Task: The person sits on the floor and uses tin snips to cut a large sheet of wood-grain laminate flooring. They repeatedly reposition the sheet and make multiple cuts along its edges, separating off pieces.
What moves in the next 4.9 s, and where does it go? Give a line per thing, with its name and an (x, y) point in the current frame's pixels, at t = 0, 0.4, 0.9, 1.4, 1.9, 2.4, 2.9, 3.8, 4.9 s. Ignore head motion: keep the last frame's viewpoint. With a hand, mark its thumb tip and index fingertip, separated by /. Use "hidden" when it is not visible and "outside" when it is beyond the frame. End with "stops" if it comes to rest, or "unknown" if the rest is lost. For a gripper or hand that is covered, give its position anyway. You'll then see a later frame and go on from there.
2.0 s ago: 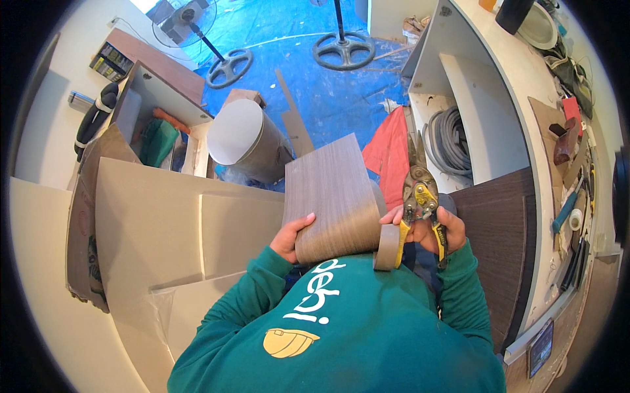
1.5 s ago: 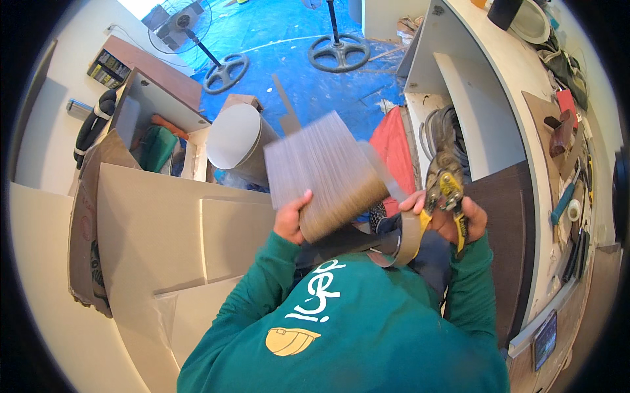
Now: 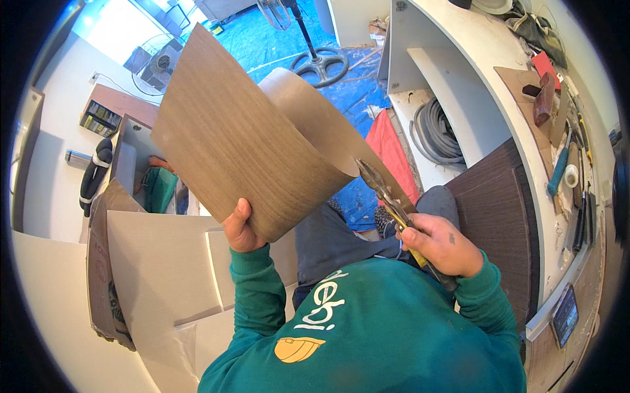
wood-grain laminate sheet: (261, 147) (253, 149) (257, 152) (261, 156) (266, 145) (265, 154) (255, 166) (236, 158) (249, 163)
yellow-handled tin snips: (396, 210) (390, 213) (381, 208) (381, 211) (392, 216) (387, 211) (385, 233) (400, 236) (375, 219)
left hand: (236, 202)/(241, 177) (234, 213)/(227, 185) (242, 221)/(230, 188) (245, 222)/(238, 188) (262, 216)/(267, 186) (264, 219)/(265, 191) (236, 235)/(241, 202) (216, 228)/(222, 198) (220, 231)/(225, 201)
right hand: (401, 234)/(404, 242) (397, 246)/(410, 249) (386, 240)/(393, 239) (386, 243)/(393, 241) (389, 231)/(392, 239) (388, 233)/(387, 238) (390, 277)/(389, 242) (414, 284)/(402, 240) (391, 263)/(392, 253)

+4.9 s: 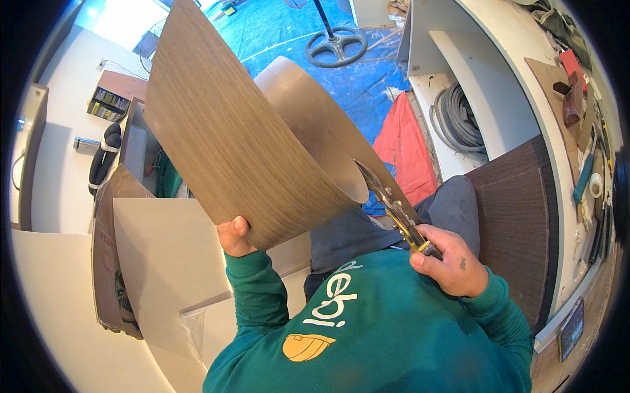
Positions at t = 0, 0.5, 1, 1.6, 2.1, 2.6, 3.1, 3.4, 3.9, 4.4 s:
wood-grain laminate sheet: (261, 145) (266, 147) (268, 146) (268, 146) (274, 147) (277, 148) (276, 149) stops
left hand: (229, 219)/(235, 186) (239, 223)/(232, 187) (232, 222)/(235, 191) (240, 219)/(243, 188) (249, 215)/(254, 185) (250, 215)/(256, 187) (251, 216)/(256, 189) (252, 216)/(257, 190) (251, 218)/(254, 192) (247, 219)/(252, 194)
right hand: (411, 261)/(412, 248) (405, 259)/(408, 245) (404, 257)/(408, 246) (404, 253)/(412, 243) stops

